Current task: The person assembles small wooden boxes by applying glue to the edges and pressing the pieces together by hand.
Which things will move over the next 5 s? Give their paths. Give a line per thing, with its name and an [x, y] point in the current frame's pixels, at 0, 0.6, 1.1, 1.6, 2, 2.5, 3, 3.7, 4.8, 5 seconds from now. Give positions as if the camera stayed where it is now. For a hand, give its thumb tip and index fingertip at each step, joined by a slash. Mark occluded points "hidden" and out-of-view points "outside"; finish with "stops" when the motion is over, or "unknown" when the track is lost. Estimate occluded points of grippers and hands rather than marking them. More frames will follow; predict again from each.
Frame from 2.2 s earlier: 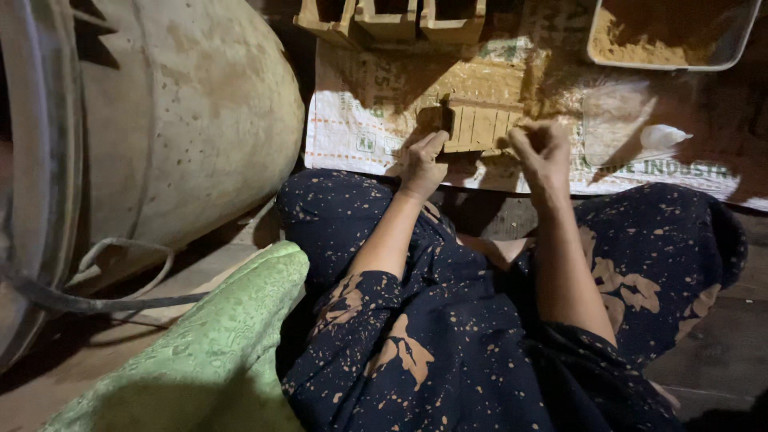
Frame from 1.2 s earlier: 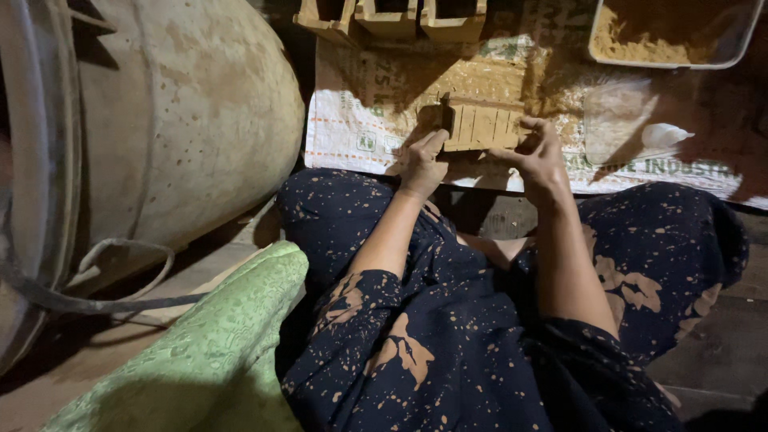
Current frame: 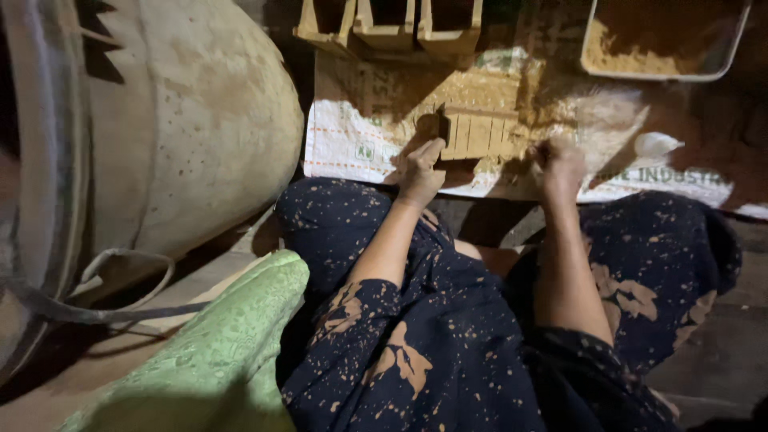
right hand: [528, 152]/[539, 152] [547, 144]/[552, 138] [525, 145]/[530, 143] [510, 152]/[519, 139] [512, 144]/[525, 130] [539, 150]/[544, 150] [474, 151]/[487, 148] [545, 142]/[556, 132] [464, 153]/[474, 149] [462, 154]/[471, 148]

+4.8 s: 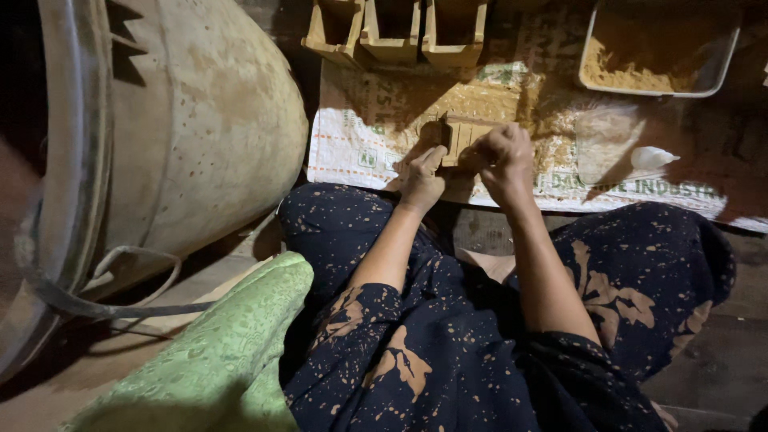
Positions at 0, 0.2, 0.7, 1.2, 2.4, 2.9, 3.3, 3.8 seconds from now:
small white glue bottle: [652, 158] [652, 158] [652, 158] [648, 164] [548, 180] [512, 177] [478, 188] [476, 189]
left hand: [442, 165]/[447, 160] [443, 164]/[447, 163] [439, 175]/[456, 154] [450, 167]/[449, 161] [459, 177]/[458, 163] [450, 174]/[451, 167] [455, 177]/[454, 168] [457, 177]/[455, 168]
right hand: [466, 161]/[475, 157] [463, 162]/[472, 156] [470, 158]/[481, 150] [633, 173]/[644, 167] [541, 180]/[546, 174] [502, 184]/[518, 168] [478, 198]/[486, 185] [484, 195]/[484, 189]

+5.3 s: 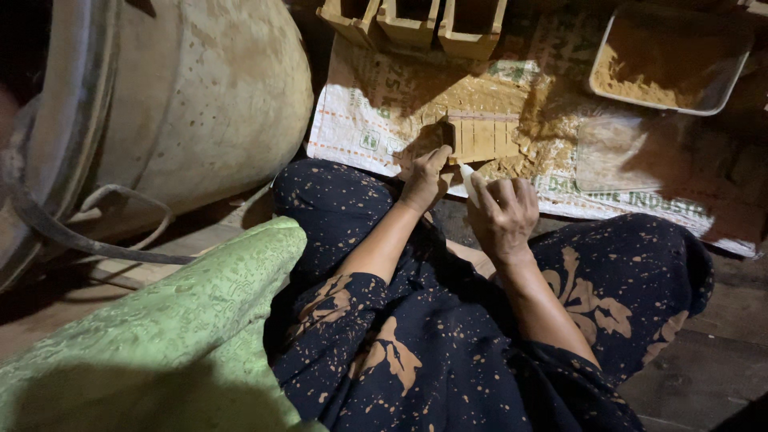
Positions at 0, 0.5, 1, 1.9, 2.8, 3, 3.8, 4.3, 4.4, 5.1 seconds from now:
small grooved wooden box: [481, 137] [483, 138] [482, 138] [481, 138] [482, 133] [474, 132] [462, 136] [488, 140] [481, 133] [410, 117]
small white glue bottle: [470, 181] [481, 181] [492, 179] [510, 177] [601, 153] [664, 152] [657, 154] stops
left hand: [455, 167]/[454, 161] [456, 171]/[455, 161] [453, 169]/[453, 161] [454, 172]/[452, 161] [463, 163]/[454, 154] [462, 148]/[457, 139] [433, 124]/[436, 121] [477, 152]/[465, 157] [478, 163]/[453, 171] [400, 117]/[402, 116]
right hand: [478, 190]/[473, 182] [492, 188]/[483, 179] [499, 187]/[495, 178] [520, 188]/[515, 175] [588, 160]/[609, 156] [643, 151]/[656, 152] [657, 176]/[713, 163] [509, 146]/[514, 145] [512, 148]/[512, 147] [453, 167]/[468, 136]

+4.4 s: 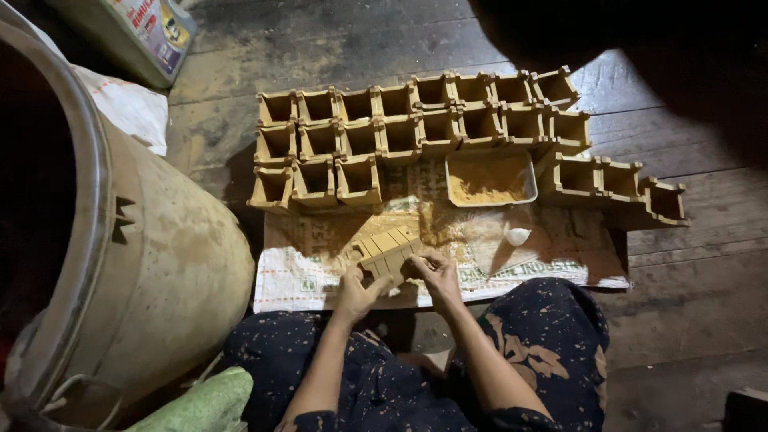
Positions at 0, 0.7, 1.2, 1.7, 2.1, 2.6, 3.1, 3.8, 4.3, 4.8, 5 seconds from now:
small grooved wooden box: [384, 254] [332, 257] [332, 258] [363, 258] [374, 260] [390, 261] stops
left hand: [390, 277]/[374, 289] [323, 259]/[325, 258] [323, 264]/[320, 257] [353, 258]/[354, 257] [372, 265]/[366, 266] [389, 270]/[372, 255] [386, 281]/[365, 261] [385, 284]/[366, 266] [385, 285]/[367, 264] [384, 281]/[367, 262] [391, 276]/[371, 256]
right hand: [409, 259]/[410, 259] [378, 286]/[380, 259] [353, 283]/[358, 254] [456, 217]/[456, 205] [469, 198]/[475, 192] [463, 211]/[466, 215] [424, 244]/[428, 239] [404, 250]/[413, 241] [398, 253]/[409, 243] [403, 266]/[409, 241] [391, 274]/[398, 247]

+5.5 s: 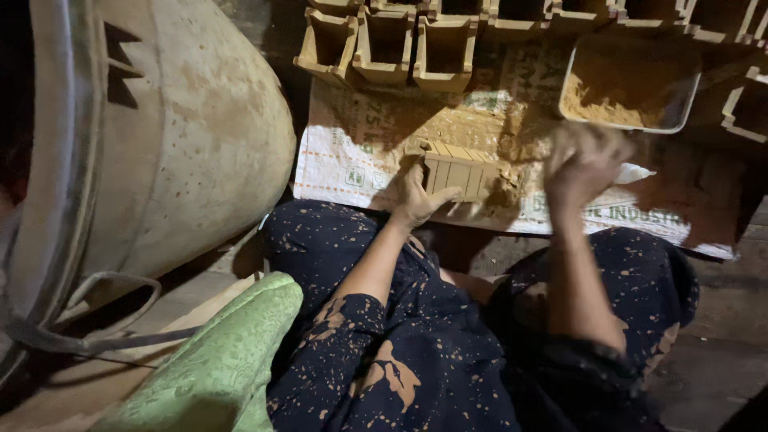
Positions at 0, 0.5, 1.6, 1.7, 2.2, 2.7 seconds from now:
left hand: [458, 193]/[433, 162] [467, 201]/[432, 165] [468, 191]/[446, 177] stops
right hand: [557, 138]/[569, 132] [593, 112]/[594, 114] [446, 183]/[461, 161] [444, 183]/[458, 163] [460, 179]/[464, 167] [477, 178]/[488, 174]

